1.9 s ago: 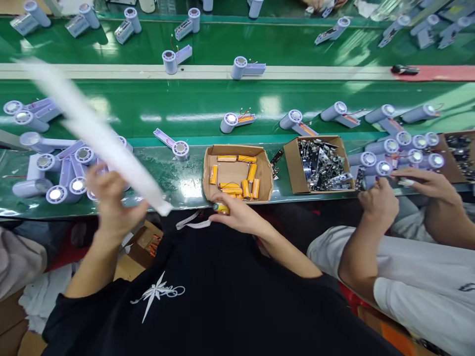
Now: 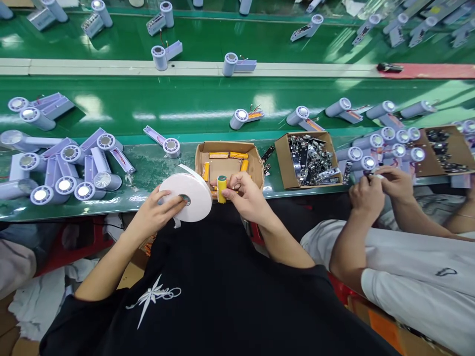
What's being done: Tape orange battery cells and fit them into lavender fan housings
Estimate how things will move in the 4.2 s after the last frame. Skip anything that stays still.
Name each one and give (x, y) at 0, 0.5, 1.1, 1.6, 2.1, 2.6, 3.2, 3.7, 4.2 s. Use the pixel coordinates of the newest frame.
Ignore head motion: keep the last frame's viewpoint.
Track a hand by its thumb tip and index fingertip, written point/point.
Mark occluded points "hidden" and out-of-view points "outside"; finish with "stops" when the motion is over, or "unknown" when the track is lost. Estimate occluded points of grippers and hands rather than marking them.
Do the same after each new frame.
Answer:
white tape roll: (186, 198) (190, 202) (190, 200) (190, 200) (174, 195) (187, 196) (184, 193) (188, 195) (156, 194)
orange battery cell: (222, 189) (213, 179) (207, 180) (209, 181) (231, 158) (214, 164) (224, 154) (222, 158) (223, 179)
left hand: (169, 207)/(187, 204) (173, 209)/(190, 208) (172, 207)/(188, 206) (173, 206)/(186, 205) (168, 204)/(180, 199) (172, 204)/(187, 202) (169, 203)/(188, 200) (172, 204)/(191, 202) (146, 210)/(158, 192)
right hand: (220, 190)/(227, 187) (214, 182)/(205, 175) (208, 186)/(198, 175) (205, 189)/(199, 177) (237, 157)/(237, 138) (215, 171)/(212, 151) (214, 170)/(221, 151) (211, 174)/(213, 157) (221, 190)/(219, 162)

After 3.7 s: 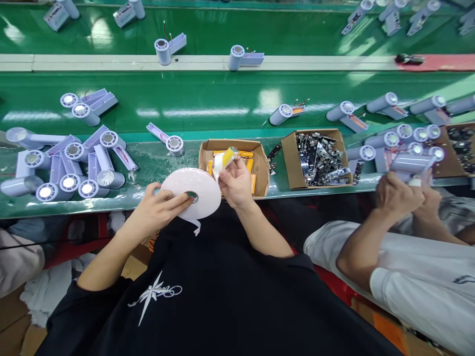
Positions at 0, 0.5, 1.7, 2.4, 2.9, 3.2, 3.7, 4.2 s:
white tape roll: (191, 194) (158, 192) (174, 182) stops
orange battery cell: (227, 157) (227, 179) (196, 215) (216, 217) (212, 213) (211, 222) (210, 215) (245, 202)
left hand: (174, 203)/(194, 201) (148, 208)/(161, 191) (200, 202)/(200, 205) (202, 227)/(202, 226) (214, 217)/(217, 208) (209, 227)/(222, 184) (195, 177)/(193, 166) (189, 143)/(174, 144)
right hand: (215, 174)/(217, 156) (226, 190)/(224, 161) (206, 218)/(202, 217) (212, 223)/(226, 219) (214, 230)/(205, 209) (213, 239)/(203, 218) (214, 221)/(201, 209) (245, 218)/(241, 183)

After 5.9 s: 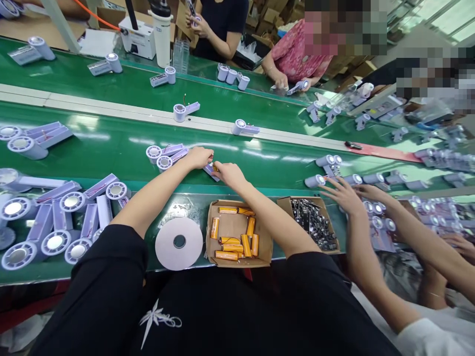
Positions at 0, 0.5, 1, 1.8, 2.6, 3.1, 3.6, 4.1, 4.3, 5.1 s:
white tape roll: (179, 242) (179, 242) (179, 242) (179, 242) (175, 242) (176, 253) (179, 254) (169, 243) (182, 250) (157, 237)
orange battery cell: (215, 169) (223, 171) (231, 173) (237, 174) (298, 230) stops
lavender fan housing: (209, 169) (212, 169) (224, 169) (232, 171) (291, 228) stops
left hand: (209, 160)/(209, 160) (212, 160)/(213, 159) (213, 159)/(214, 158) (221, 159)/(221, 159) (157, 271)/(171, 250) (158, 269)/(176, 263) (157, 264)/(178, 263) (158, 258)/(171, 246) (161, 260)/(180, 253) (171, 253)/(159, 236)
right hand: (212, 174)/(214, 167) (207, 174)/(211, 169) (218, 166)/(215, 166) (222, 169)/(225, 170) (251, 272)/(250, 279) (214, 314)/(208, 270) (220, 304)/(219, 271) (232, 311)/(230, 313) (225, 291)/(223, 272) (225, 267)/(214, 249)

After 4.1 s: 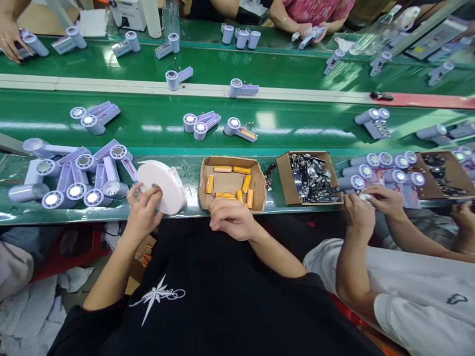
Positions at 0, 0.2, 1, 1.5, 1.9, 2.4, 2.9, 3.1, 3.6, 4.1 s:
white tape roll: (161, 187) (173, 193) (149, 179) (167, 184) (171, 185) (184, 193) (192, 202) (195, 201) (165, 184) (160, 184)
orange battery cell: hidden hidden hidden (227, 186) (232, 182) (229, 180) (219, 190) (223, 192) (314, 170) (321, 198)
lavender fan housing: (206, 126) (206, 126) (206, 126) (206, 126) (206, 126) (206, 126) (206, 126) (206, 126) (206, 126) (257, 113)
left hand: (157, 206)/(166, 193) (160, 207)/(174, 199) (168, 202)/(154, 185) (175, 206)/(170, 189) (178, 206)/(174, 190) (168, 212)/(186, 198) (171, 212)/(194, 209) (175, 211)/(195, 207) (163, 203)/(166, 186) (253, 133)/(251, 122)
right hand: (208, 225)/(208, 228) (204, 214)/(202, 199) (216, 211)/(207, 199) (223, 184)/(222, 188) (230, 177)/(229, 180) (224, 186)/(223, 180) (215, 201)/(213, 182) (216, 205)/(211, 180) (304, 162)/(311, 147) (289, 197)/(290, 186)

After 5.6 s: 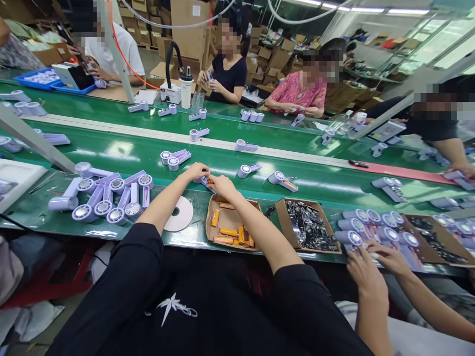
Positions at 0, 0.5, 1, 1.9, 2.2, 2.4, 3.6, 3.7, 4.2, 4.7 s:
white tape roll: (178, 213) (178, 213) (177, 211) (194, 201) (189, 199) (193, 202) (197, 206) (200, 208) (201, 213) (201, 217)
orange battery cell: (211, 182) (242, 167) stops
lavender fan housing: (208, 182) (206, 169) (243, 175) stops
left hand: (210, 174)/(208, 174) (206, 167)/(206, 163) (175, 229)/(177, 216) (175, 219)/(186, 211) (173, 218)/(184, 210) (177, 220)/(188, 212) (185, 227)/(195, 211) (186, 228)/(198, 213) (187, 232)/(200, 217) (189, 233)/(201, 221)
right hand: (207, 186)/(207, 179) (222, 186)/(217, 186) outside (193, 246)/(198, 239) (198, 240)/(200, 241) (197, 240)/(204, 233) unknown

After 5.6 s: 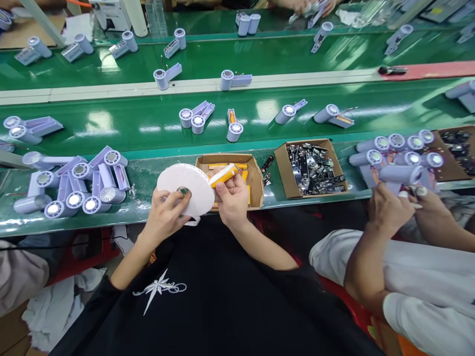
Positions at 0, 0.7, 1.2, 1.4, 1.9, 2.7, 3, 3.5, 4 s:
white tape roll: (185, 190) (151, 186) stops
orange battery cell: (224, 175) (281, 189) (289, 207) (271, 190) (228, 133) hidden hidden (232, 141) hidden
lavender fan housing: (202, 119) (202, 119) (215, 120) (209, 133) (208, 143) (213, 138) (216, 139) (226, 142) (226, 137)
left hand: (188, 213)/(194, 198) (222, 153)/(221, 136) (211, 127)/(213, 125) (203, 138)/(206, 138) (205, 145)/(205, 143) (213, 130)/(215, 130) (217, 130)/(218, 130) (222, 131)/(226, 129) (227, 130)/(231, 126)
right hand: (216, 176)/(217, 161) (279, 195)/(288, 182) (291, 210)/(295, 196) (273, 196)/(276, 180) (222, 140)/(224, 126) (218, 144)/(212, 138) (216, 145)/(216, 141) (228, 138)/(226, 137) (224, 144)/(224, 140)

